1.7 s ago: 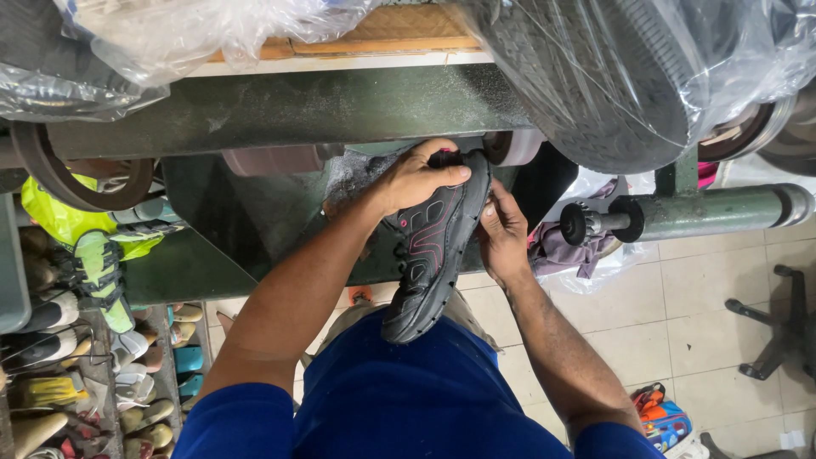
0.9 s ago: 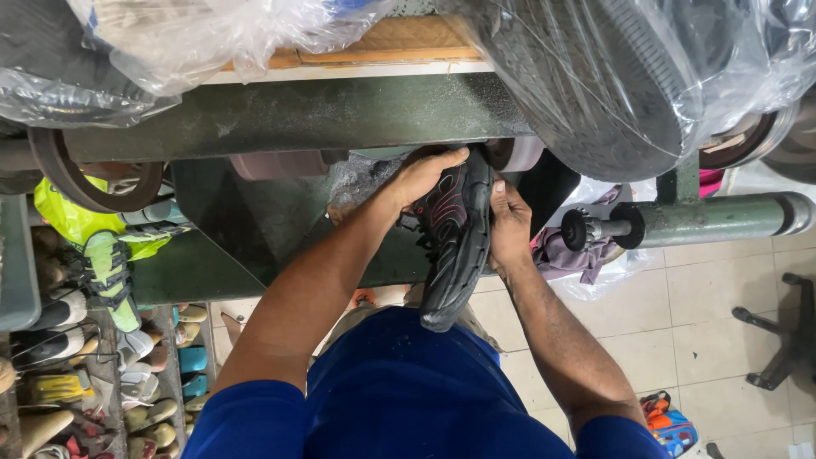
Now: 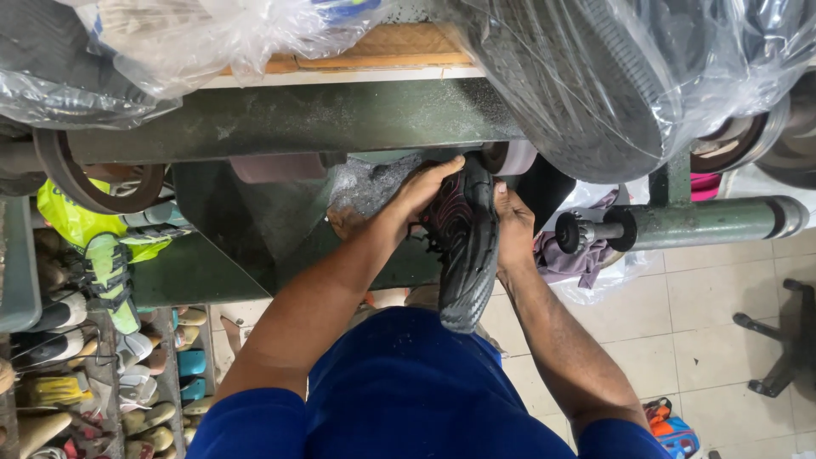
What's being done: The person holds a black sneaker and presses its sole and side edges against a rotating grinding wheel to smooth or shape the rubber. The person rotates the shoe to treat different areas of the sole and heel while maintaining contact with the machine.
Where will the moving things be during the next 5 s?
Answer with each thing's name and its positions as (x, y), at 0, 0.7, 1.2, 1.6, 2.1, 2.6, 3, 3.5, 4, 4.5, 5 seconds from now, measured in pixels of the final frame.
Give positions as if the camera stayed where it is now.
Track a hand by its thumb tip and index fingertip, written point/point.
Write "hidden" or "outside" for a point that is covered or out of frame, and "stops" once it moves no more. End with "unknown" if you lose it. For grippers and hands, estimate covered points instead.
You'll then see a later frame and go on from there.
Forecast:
black sneaker with pink accents: (465, 240) (467, 248) (467, 257) (468, 230) (469, 221) (438, 305) (428, 309) (446, 272) (463, 227) (466, 213) (468, 209)
left hand: (474, 157)/(472, 176) (475, 160)/(466, 176) (474, 169)/(471, 183) (481, 152)/(471, 172) (483, 147)/(466, 165) (440, 285)/(421, 228) (431, 326)/(412, 262) (461, 266)/(438, 239) (482, 209)/(458, 199) (480, 177)/(456, 172) (475, 170)/(458, 167)
right hand: (498, 182)/(483, 187) (499, 194)/(486, 208) (501, 196)/(486, 195) (494, 178)/(484, 178) (488, 194)/(490, 196) (492, 281)/(505, 243) (471, 287)/(477, 250) (481, 261)/(482, 224) (496, 210)/(501, 178) (498, 187)/(496, 162) (498, 177)/(493, 159)

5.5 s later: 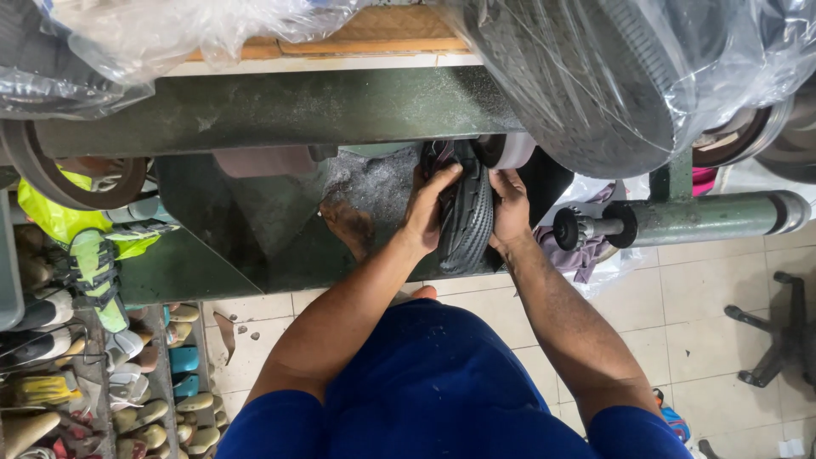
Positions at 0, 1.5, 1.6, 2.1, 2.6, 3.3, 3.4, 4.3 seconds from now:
black sneaker with pink accents: (464, 204) (622, 424) (656, 415) (801, 366) outside outside outside outside
left hand: (471, 167)/(454, 162) (576, 431)/(615, 385) (617, 444)/(647, 386) (787, 423)/(768, 347) outside outside outside outside
right hand: (494, 166)/(490, 148) (691, 426)/(737, 414) (712, 421)/(731, 408) (808, 356)/outside outside outside outside outside

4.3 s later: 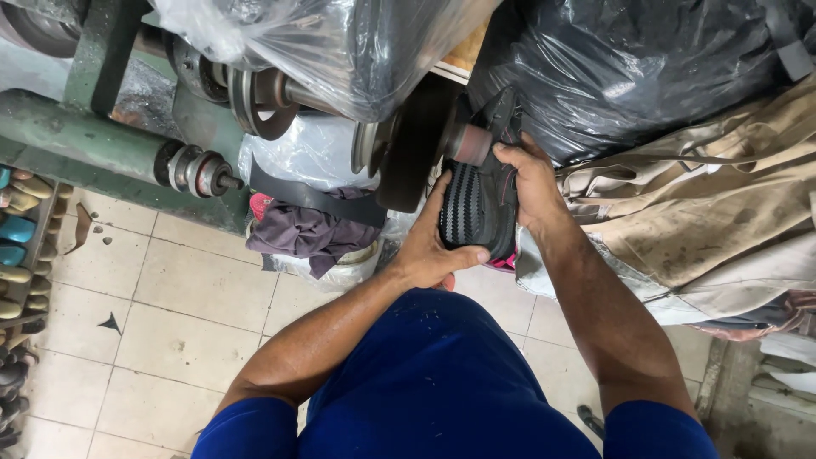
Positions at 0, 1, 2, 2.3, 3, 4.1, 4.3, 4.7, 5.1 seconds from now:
black sneaker with pink accents: (482, 182) (485, 188) (477, 210) (476, 202) (480, 208) (482, 185) (481, 179) stops
left hand: (484, 256)/(451, 173) (492, 261)/(454, 179) (498, 290)/(446, 205) (500, 276)/(447, 195) (503, 290)/(446, 206) (484, 264)/(454, 174) (474, 255)/(450, 170) (474, 238)/(450, 162) (471, 242)/(450, 165)
right hand: (493, 148)/(495, 134) (494, 153)/(497, 141) (488, 183)/(489, 169) (491, 169)/(487, 163) (488, 184)/(488, 168) (495, 155)/(498, 143) (496, 151)/(500, 135) (495, 144)/(500, 131) (492, 143)/(499, 129)

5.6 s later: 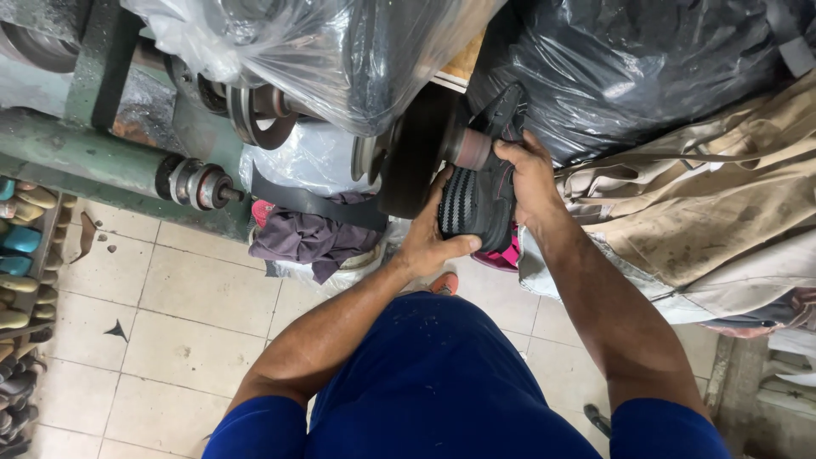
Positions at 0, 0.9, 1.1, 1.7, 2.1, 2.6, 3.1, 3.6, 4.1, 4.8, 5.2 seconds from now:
black sneaker with pink accents: (483, 176) (484, 190) (484, 185) (484, 197) (485, 186) (481, 175) (483, 186) (481, 253) (485, 236) (489, 241) (488, 222)
left hand: (475, 240)/(449, 166) (493, 268)/(456, 184) (497, 262)/(459, 179) (502, 268)/(453, 182) (495, 261)/(458, 176) (481, 224)/(450, 159) (485, 256)/(447, 176) (460, 271)/(440, 203) (472, 233)/(447, 186) (470, 239)/(442, 191) (471, 218)/(444, 180)
right hand: (494, 145)/(499, 132) (493, 158)/(495, 144) (496, 153)/(497, 140) (493, 161)/(493, 149) (495, 154)/(499, 142) (488, 144)/(491, 134) (492, 154)/(493, 140) (482, 219)/(481, 194) (478, 209)/(478, 187) (474, 212)/(481, 190) (481, 192)/(484, 174)

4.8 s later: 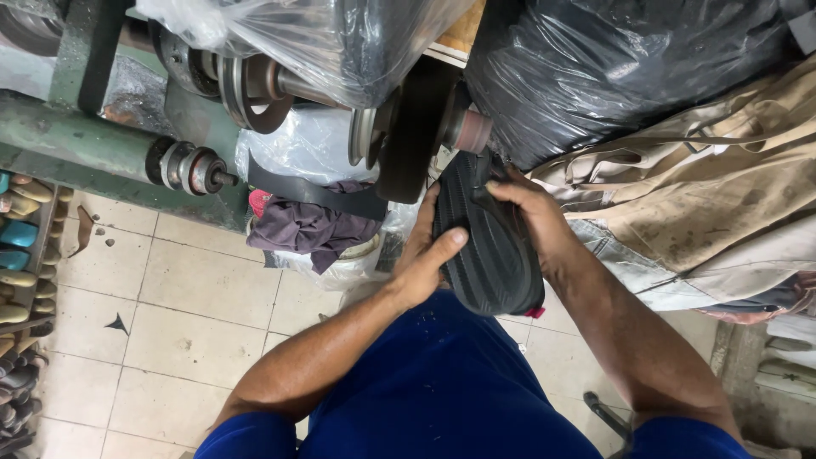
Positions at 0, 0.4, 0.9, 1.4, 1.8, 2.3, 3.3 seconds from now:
black sneaker with pink accents: (488, 229) (487, 210) (487, 204) (487, 188) stops
left hand: (469, 226)/(441, 179) (470, 205)/(442, 168) (476, 191)/(450, 151) (467, 177)/(465, 153) (464, 178)/(466, 155) (454, 180)/(461, 151) (449, 186)/(472, 181)
right hand: (474, 199)/(480, 178) (480, 180)/(483, 162) (487, 175)/(487, 158) (486, 157)/(484, 141) (491, 146)/(492, 129) stops

